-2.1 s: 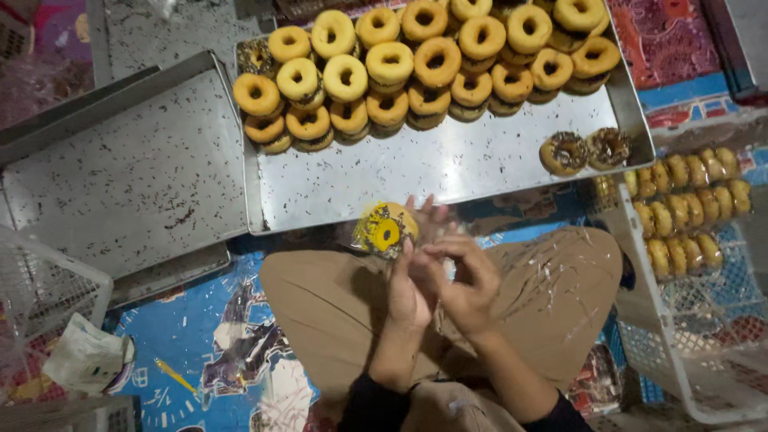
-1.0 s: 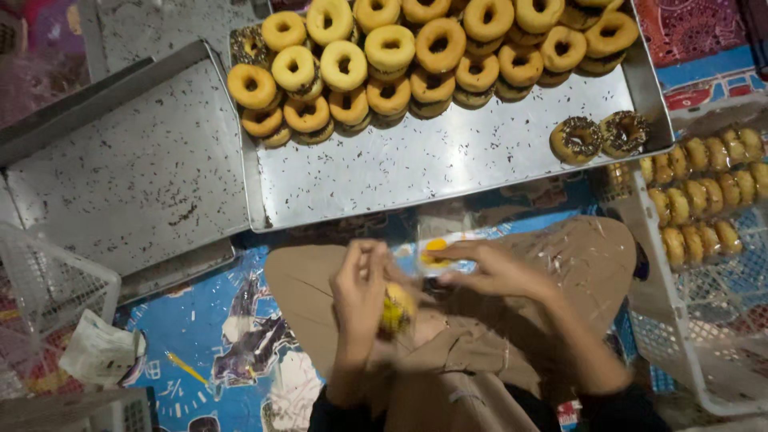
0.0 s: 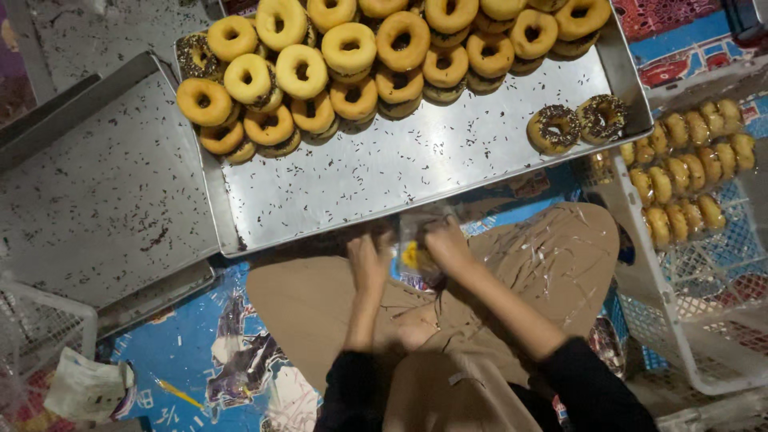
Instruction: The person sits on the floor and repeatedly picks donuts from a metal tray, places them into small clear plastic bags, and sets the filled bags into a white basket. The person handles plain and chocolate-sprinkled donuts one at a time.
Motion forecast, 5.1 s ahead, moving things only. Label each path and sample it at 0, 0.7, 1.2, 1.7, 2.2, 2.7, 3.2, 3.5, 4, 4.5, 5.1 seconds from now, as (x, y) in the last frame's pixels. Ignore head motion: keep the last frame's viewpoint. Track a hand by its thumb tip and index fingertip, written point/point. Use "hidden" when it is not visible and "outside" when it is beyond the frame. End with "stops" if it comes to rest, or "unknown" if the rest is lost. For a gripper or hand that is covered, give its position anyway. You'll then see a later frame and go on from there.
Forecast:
sprinkled donut: (553, 128) (558, 127) (441, 230) (392, 251) (436, 276) (387, 316) (360, 293) (373, 248) hidden hidden hidden
sprinkled donut: (601, 119) (601, 119) (601, 119) (601, 119) (601, 119) (601, 119) (601, 119) (601, 119) (601, 119) (602, 115) (430, 251)
clear bag with yellow label: (414, 250) (345, 247) (347, 233) (379, 255) (437, 276) (390, 323) (360, 296) (373, 248) hidden hidden hidden
clear bag with yellow label: hidden hidden hidden hidden hidden hidden hidden hidden (426, 230) (360, 238) (354, 226)
left hand: (387, 239)/(373, 228) (316, 245)/(330, 239) (315, 231)/(331, 207) (383, 250)/(348, 220) (436, 320)/(429, 316) (352, 287)/(355, 286) (347, 299)/(340, 307) (360, 243)/(353, 250) (455, 241)/(460, 238) (329, 231)/(339, 223) (334, 225)/(342, 201)
right hand: (434, 243)/(437, 243) (532, 152)/(564, 107) (457, 259)/(458, 203) (422, 277)/(420, 258) (461, 312)/(449, 295) (494, 272)/(464, 237) (376, 291)/(378, 305) (425, 248)/(433, 242) (446, 261)/(442, 252) (564, 145)/(599, 108) (441, 287)/(434, 226)

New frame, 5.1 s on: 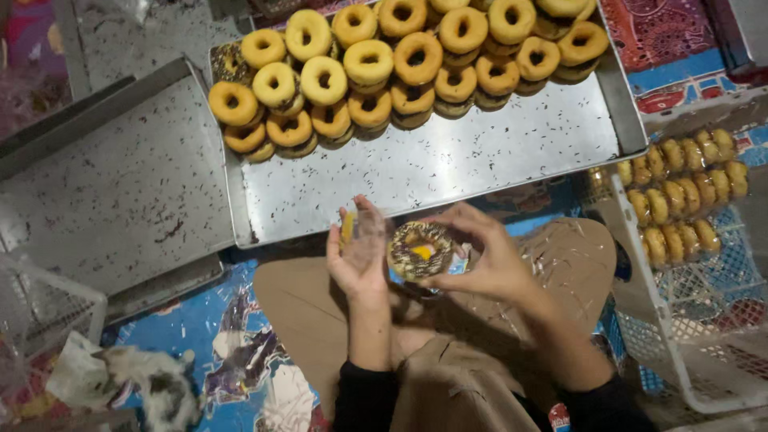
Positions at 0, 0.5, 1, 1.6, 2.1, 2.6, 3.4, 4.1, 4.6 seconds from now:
sprinkled donut: hidden hidden hidden hidden hidden hidden (518, 216) (638, 225) (726, 231)
sprinkled donut: hidden hidden hidden hidden hidden hidden (518, 229) (649, 227) (744, 226)
sprinkled donut: (421, 251) (378, 273) (403, 292) (428, 308) (375, 303) (361, 268) (559, 234) hidden hidden
clear bag with yellow label: (354, 230) (353, 257) (402, 283) (429, 297) (380, 302) (366, 271) (518, 241) hidden hidden
left hand: (335, 228)/(344, 206) (366, 257)/(360, 207) (372, 275)/(373, 249) (429, 324)/(419, 312) (355, 267)/(352, 264) (350, 281)/(344, 281) (423, 274)/(425, 238) (394, 275)/(400, 263) (428, 263)/(413, 253)
right hand: (431, 285)/(426, 227) (391, 289)/(395, 237) (418, 310)/(408, 302) (440, 324)/(437, 316) (398, 277)/(396, 262) (379, 277)/(386, 284) (507, 257)/(527, 209) (746, 181)/outside (430, 242)/(429, 220)

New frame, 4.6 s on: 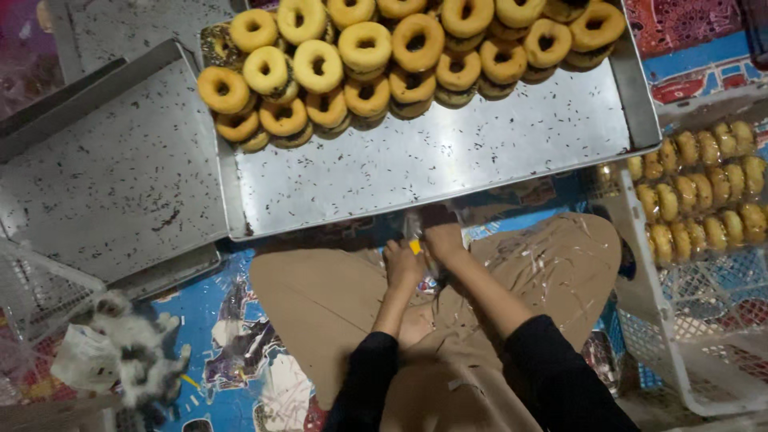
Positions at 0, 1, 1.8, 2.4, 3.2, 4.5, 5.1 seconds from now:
golden-brown donut: (416, 42) (417, 44) (338, 240) (420, 312) (359, 302) hidden hidden
clear bag with yellow label: (414, 240) (303, 239) (325, 240) (419, 315) (357, 308) hidden hidden
clear bag with yellow label: hidden hidden hidden hidden hidden (332, 236) (277, 228)
left hand: (420, 254)/(406, 244) (278, 236)/(289, 231) (320, 240)/(311, 208) (402, 335)/(397, 315) (332, 262)/(334, 260) (291, 242)/(320, 220) (242, 229)/(268, 214)
right hand: (423, 234)/(423, 212) (420, 87)/(406, 32) (378, 274)/(365, 247) (439, 311)/(429, 305) (385, 294)/(381, 267) (374, 320)/(333, 270) (350, 67)/(374, 8)

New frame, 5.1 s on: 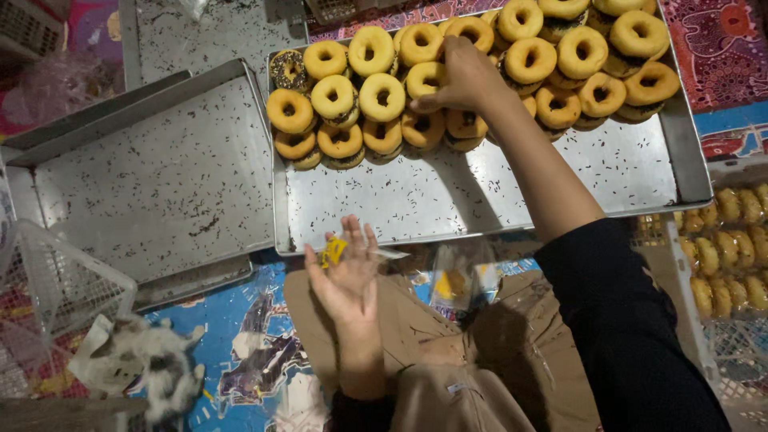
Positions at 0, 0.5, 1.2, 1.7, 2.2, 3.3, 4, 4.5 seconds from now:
pale yellow donut: (428, 82) (455, 226) (436, 305) (474, 334) (529, 375) (401, 308) hidden hidden
clear bag with yellow label: (336, 252) (360, 258) (415, 292) (461, 324) (513, 357) (399, 309) hidden hidden
clear bag with yellow label: hidden hidden hidden hidden hidden hidden (534, 278) (360, 279)
left hand: (305, 250)/(329, 237) (332, 256)/(354, 244) (433, 310)/(422, 246) (452, 328)/(474, 309) (496, 413)/(506, 395) (383, 306)/(376, 306) (553, 361)/(554, 319) (329, 277)/(344, 267)
right hand: (418, 107)/(446, 55) (458, 265)/(466, 195) (458, 332)/(470, 296) (498, 374)/(491, 359) (531, 403)/(517, 382) (456, 286)/(458, 285) (504, 334)/(509, 304) (528, 87)/(562, 63)

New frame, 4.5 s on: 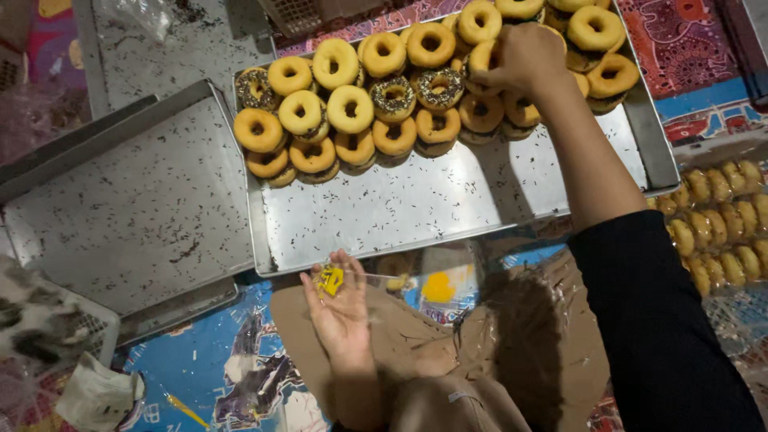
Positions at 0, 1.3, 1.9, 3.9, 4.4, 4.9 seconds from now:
metal tray of donuts: (449, 142) (449, 142) (449, 142) (449, 142) (434, 133) (436, 143)
golden-brown donut: (395, 277) (395, 277) (395, 277) (609, 280) hidden hidden
golden donut: (490, 62) (479, 403) (415, 392) (584, 306) hidden hidden
clear bag with yellow label: (395, 277) (395, 277) (395, 277) (609, 280) hidden hidden
clear bag with yellow label: (332, 280) (479, 402) (415, 392) (583, 306) hidden hidden
left hand: (301, 280)/(316, 269) (451, 370)/(450, 364) (396, 393)/(390, 382) unknown
right hand: (479, 81)/(509, 57) (499, 355)/(484, 344) (555, 270)/(549, 241) (598, 330)/(631, 278) (673, 300)/(685, 284) (687, 310)/(702, 321)

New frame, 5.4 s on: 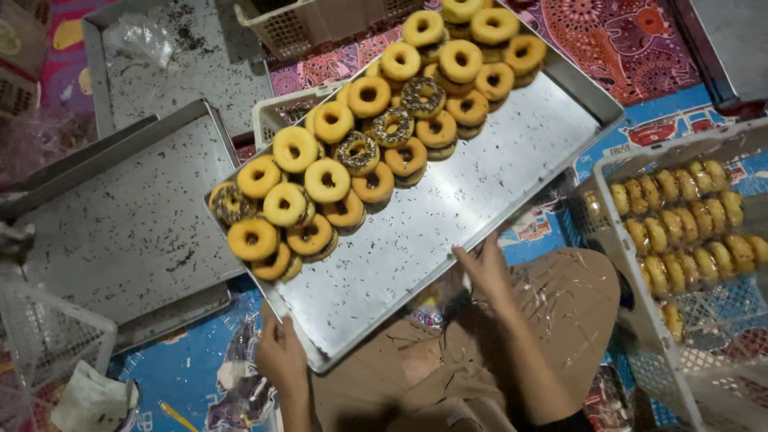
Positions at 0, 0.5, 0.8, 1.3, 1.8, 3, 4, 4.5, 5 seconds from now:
metal tray of donuts: (414, 174) (408, 156) (419, 159) (422, 170) (377, 163) (365, 154) stops
pale yellow donut: (295, 149) (295, 149) (295, 149) (295, 149) (295, 149) (295, 149) (295, 149) (449, 224) (401, 293)
clear bag with yellow label: hidden hidden hidden hidden hidden (408, 272) (400, 286) (371, 276) (359, 274)
left hand: (289, 317)/(286, 325) (336, 364)/(327, 349) (304, 213)/(305, 219) (326, 216)/(325, 224) (387, 260)/(394, 273) (416, 288)/(404, 275) (372, 267)/(390, 267) (344, 271)/(360, 264) (336, 274)/(356, 252)
right hand: (455, 247)/(480, 219) (492, 108)/(501, 63) (583, 215)/(591, 215) (527, 292)/(513, 315) (555, 137)/(563, 126) (423, 272)/(419, 253) (427, 304)/(429, 277) (439, 259)/(455, 197) (388, 319)/(400, 279)

